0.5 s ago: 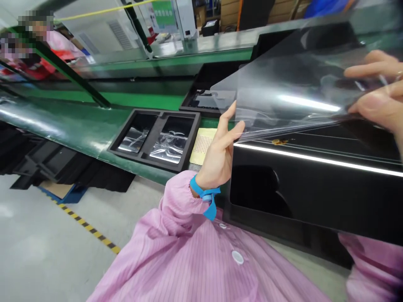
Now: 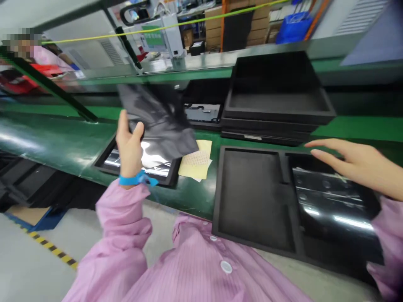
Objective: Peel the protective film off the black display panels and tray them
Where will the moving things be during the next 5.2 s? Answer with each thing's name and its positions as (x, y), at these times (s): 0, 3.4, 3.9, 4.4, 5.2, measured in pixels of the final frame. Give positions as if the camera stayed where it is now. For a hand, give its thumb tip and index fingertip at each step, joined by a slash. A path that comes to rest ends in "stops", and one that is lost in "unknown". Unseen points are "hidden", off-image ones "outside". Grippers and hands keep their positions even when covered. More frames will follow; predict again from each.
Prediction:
black display panel with clear film: (157, 122) (161, 152) stops
black display panel with clear film: (335, 206) (359, 221) (328, 218) (299, 214) (305, 230)
left hand: (148, 124)/(132, 109) (299, 217)/(282, 150) (281, 218)/(269, 162) (267, 212)/(279, 219) (249, 222)/(258, 226)

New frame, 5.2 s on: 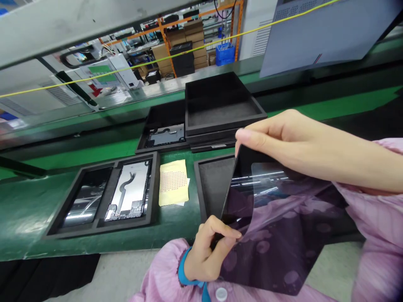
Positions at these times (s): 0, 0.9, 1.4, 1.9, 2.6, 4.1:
black display panel with clear film: (277, 218) (232, 215) (215, 209) (219, 202) (220, 174) (221, 189)
left hand: (227, 236)/(235, 236) (190, 218)/(187, 220) unknown
right hand: (229, 140)/(247, 162) (282, 183)/(272, 170) (248, 278)/(228, 257) (247, 221)/(205, 224) (212, 144)/(226, 137) (217, 149)/(227, 146)

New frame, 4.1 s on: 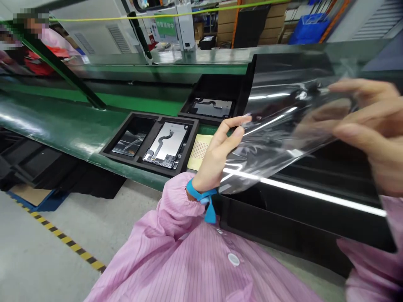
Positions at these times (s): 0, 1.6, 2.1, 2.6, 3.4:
black display panel with clear film: (305, 172) (255, 153) (266, 160) (241, 177) (254, 186)
left hand: (239, 127)/(248, 121) (191, 180)/(192, 186) (202, 183)/(198, 188) (211, 176)/(208, 141) (217, 189)/(216, 146)

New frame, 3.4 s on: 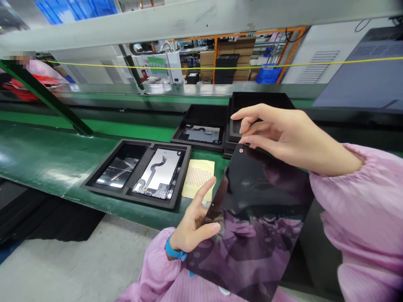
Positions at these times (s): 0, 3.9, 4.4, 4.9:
black display panel with clear film: (255, 220) (206, 116) stops
black two-slot foam tray: (312, 247) (291, 228) (294, 175) (296, 130)
left hand: (220, 225)/(213, 178) outside/(213, 301) unknown
right hand: (243, 141)/(230, 124) (288, 187)/(285, 181) unknown

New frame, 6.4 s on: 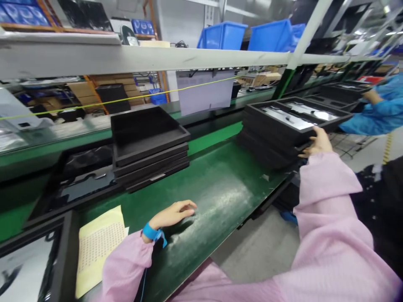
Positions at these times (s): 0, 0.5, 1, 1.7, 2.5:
black foam tray with two silver-backed panels: hidden (296, 115) (291, 121) (243, 197) (193, 204)
left hand: (196, 211)/(197, 210) (181, 206)/(183, 207) (210, 192)/(209, 189) (193, 235)/(191, 215) (126, 231)/(122, 214)

